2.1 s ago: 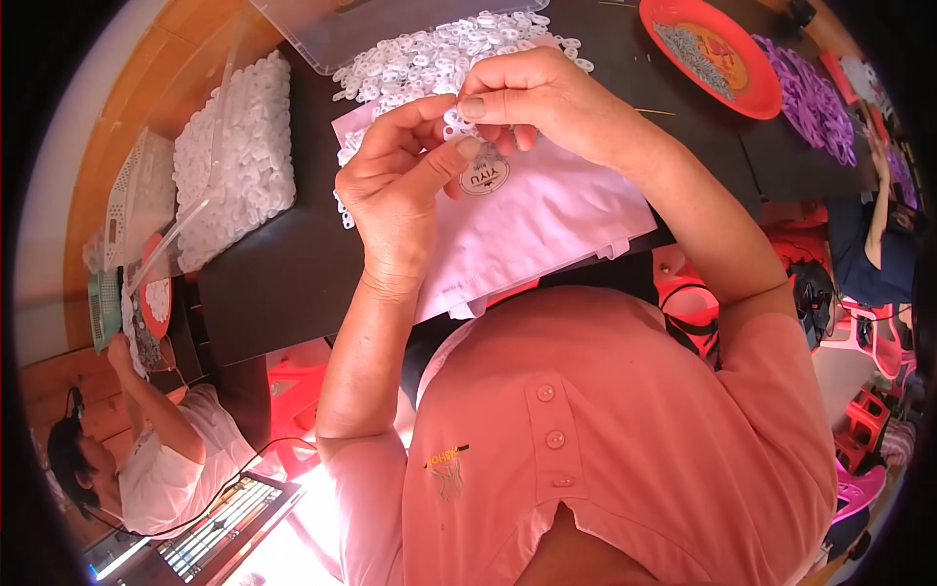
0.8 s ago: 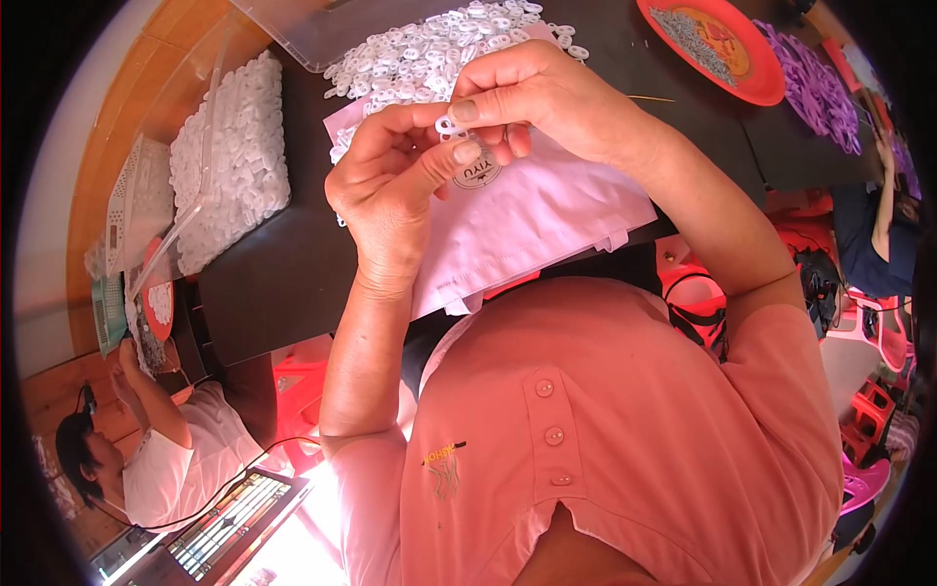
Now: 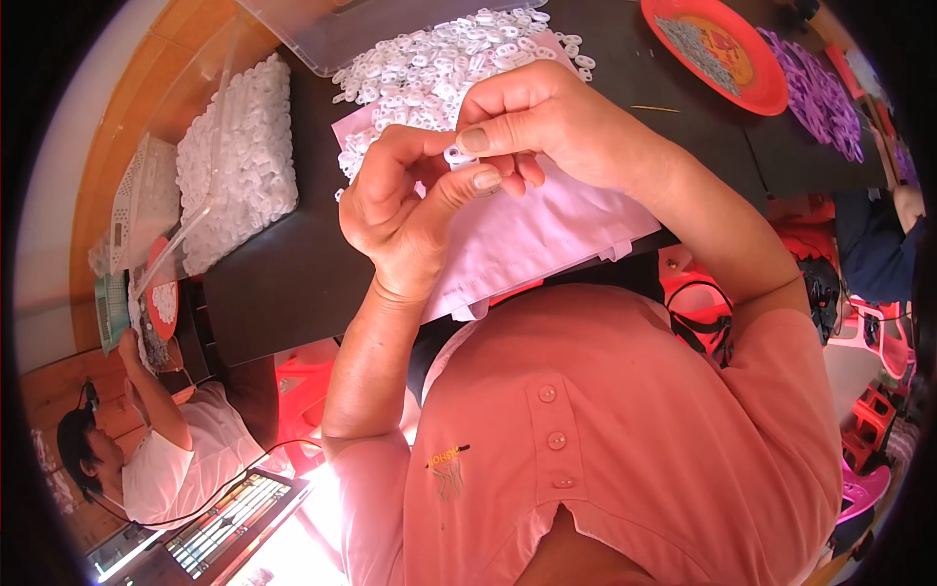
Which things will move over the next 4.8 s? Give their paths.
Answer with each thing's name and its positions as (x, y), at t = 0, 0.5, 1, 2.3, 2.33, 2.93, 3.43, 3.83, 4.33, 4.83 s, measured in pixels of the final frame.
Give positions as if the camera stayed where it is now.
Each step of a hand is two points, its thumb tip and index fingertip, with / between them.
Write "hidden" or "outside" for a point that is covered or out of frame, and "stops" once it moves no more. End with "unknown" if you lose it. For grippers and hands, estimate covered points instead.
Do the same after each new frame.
white plastic cord lock insert: hidden hidden hidden hidden hidden hidden (474, 113) (452, 106) (445, 108) (447, 115)
left hand: (491, 168)/(453, 143) (496, 179)/(456, 157) (189, 160)/(158, 157) (446, 102)/(451, 113) (444, 99)/(451, 109) (451, 132)/(449, 125) (470, 117)/(471, 118) (448, 114)/(451, 113) (435, 113)/(441, 111) (442, 124)/(446, 118)
right hand: (461, 146)/(477, 163) (463, 154)/(479, 173) (487, 70)/(484, 89) (472, 97)/(457, 93) (470, 97)/(456, 92) (483, 92)/(471, 86) (479, 97)/(473, 92) (470, 106)/(466, 101) (475, 102)/(465, 93) (482, 109)/(468, 104)

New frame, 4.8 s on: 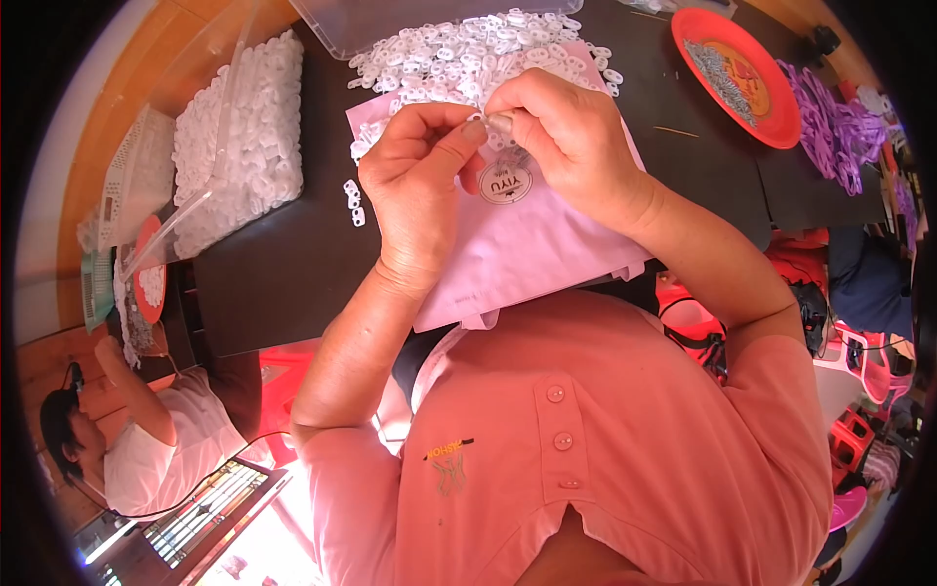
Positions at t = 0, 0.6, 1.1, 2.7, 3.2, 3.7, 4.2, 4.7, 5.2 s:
left hand: (470, 126)/(474, 120) (474, 125)/(475, 117) (477, 127)/(479, 130) (480, 113)/(489, 125) (502, 130)/(506, 136) (523, 162)/(519, 164) (537, 181)/(531, 175) (555, 208)/(541, 204) (533, 188)/(527, 186)
right hand: (513, 115)/(501, 109) (517, 115)/(502, 111) (520, 119)/(503, 115) (489, 88)/(486, 89) (548, 138)/(522, 104) unknown

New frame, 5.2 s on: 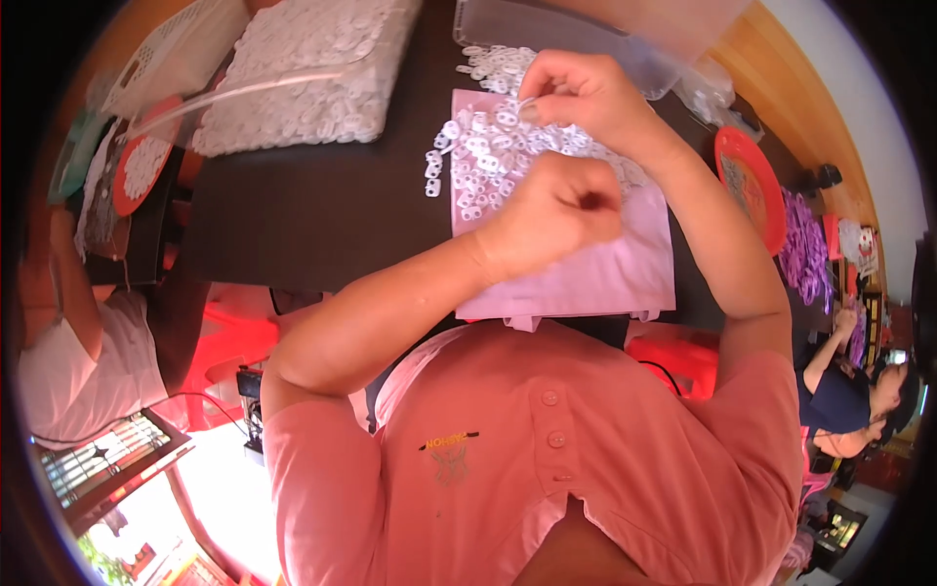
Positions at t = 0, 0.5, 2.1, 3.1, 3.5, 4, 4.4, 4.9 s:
white plastic cord lock insert: hidden hidden (583, 127) (592, 136) (588, 137) (593, 153) hidden hidden
white plastic cord lock shell: (524, 107) (597, 121) (605, 117) (601, 126) (593, 128) (594, 142) (594, 153) (592, 164)
left hand: (609, 225)/(604, 222) (555, 124)/(553, 130) (579, 128)/(575, 130) (606, 152)/(596, 113) (598, 154)/(589, 117) (603, 173)/(591, 134) (611, 179)/(597, 143) (606, 190)/(599, 155)
right hand: (529, 117)/(530, 108) (601, 120)/(586, 110) (619, 124)/(608, 110) (618, 128)/(608, 118) (614, 128)/(600, 133) (616, 136)/(602, 157) (610, 148)/(599, 171) (606, 156)/(600, 178)

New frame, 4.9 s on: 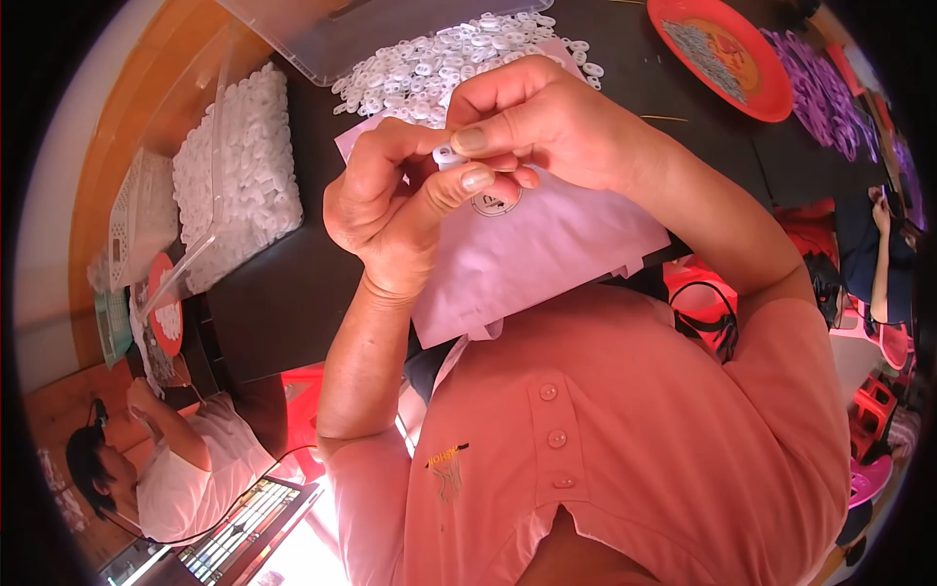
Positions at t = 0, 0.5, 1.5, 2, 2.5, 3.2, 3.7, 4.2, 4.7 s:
white plastic cord lock shell: (447, 155) (437, 127) (464, 72) (454, 84) (454, 86) (451, 90) (438, 104) (451, 108) (448, 139)
left hand: (484, 170)/(447, 143) (472, 135)/(436, 112) (420, 119)/(426, 130) (427, 110)/(432, 119) (434, 117)/(434, 122) (436, 110)/(441, 112) (432, 114)/(439, 117) (472, 125)/(443, 96) (478, 149)/(446, 127)
right hand: (455, 138)/(471, 159) (449, 121)/(455, 137) (470, 63)/(469, 81) (458, 81)/(460, 93) (462, 83)/(463, 96) (459, 87)/(464, 98) (444, 107)/(455, 117) (460, 92)/(466, 113) (451, 126)/(475, 144)

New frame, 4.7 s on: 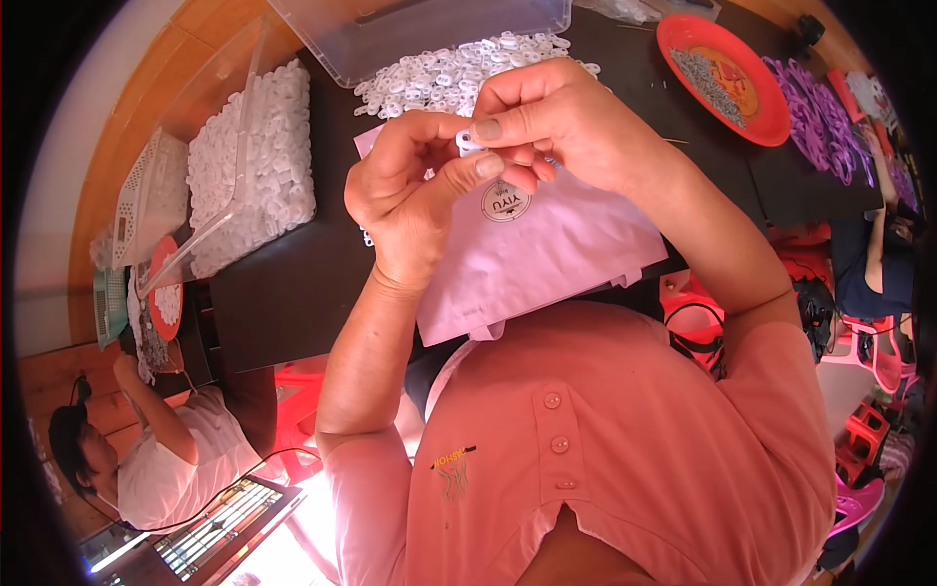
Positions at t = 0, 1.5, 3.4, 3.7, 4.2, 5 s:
white plastic cord lock shell: (468, 142) (467, 137) (263, 226) hidden hidden hidden
left hand: (495, 154)/(467, 131) (498, 151)/(464, 127) (296, 156)/(275, 149) (454, 229)/(452, 212) (488, 189)/(483, 179) (473, 193)/(468, 190)
right hand: (473, 130)/(493, 149) (477, 123)/(487, 141) (476, 105)/(485, 118) (498, 142)/(511, 146) (541, 181)/(540, 176) (532, 161)/(535, 158)

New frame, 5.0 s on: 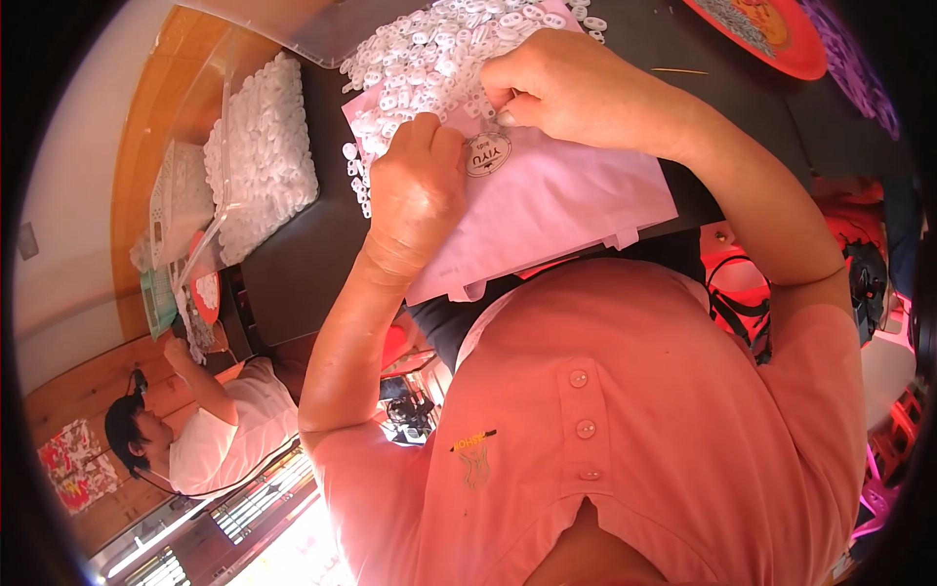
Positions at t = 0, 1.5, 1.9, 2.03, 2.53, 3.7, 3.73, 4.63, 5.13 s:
left hand: (464, 152)/(456, 150) (376, 139)/(378, 137) (410, 174)/(403, 163) (416, 170)/(411, 159) (397, 122)/(394, 125) (411, 100)/(409, 90) (410, 101)/(408, 89) (417, 113)/(411, 102) (414, 103)/(418, 91)
right hand: (517, 111)/(520, 107) (473, 86)/(469, 89) (483, 105)/(474, 101) (479, 109)/(473, 105) (471, 92)/(473, 92) (443, 77)/(438, 74) (444, 78)/(438, 74) (449, 96)/(437, 94) (451, 87)/(443, 86)

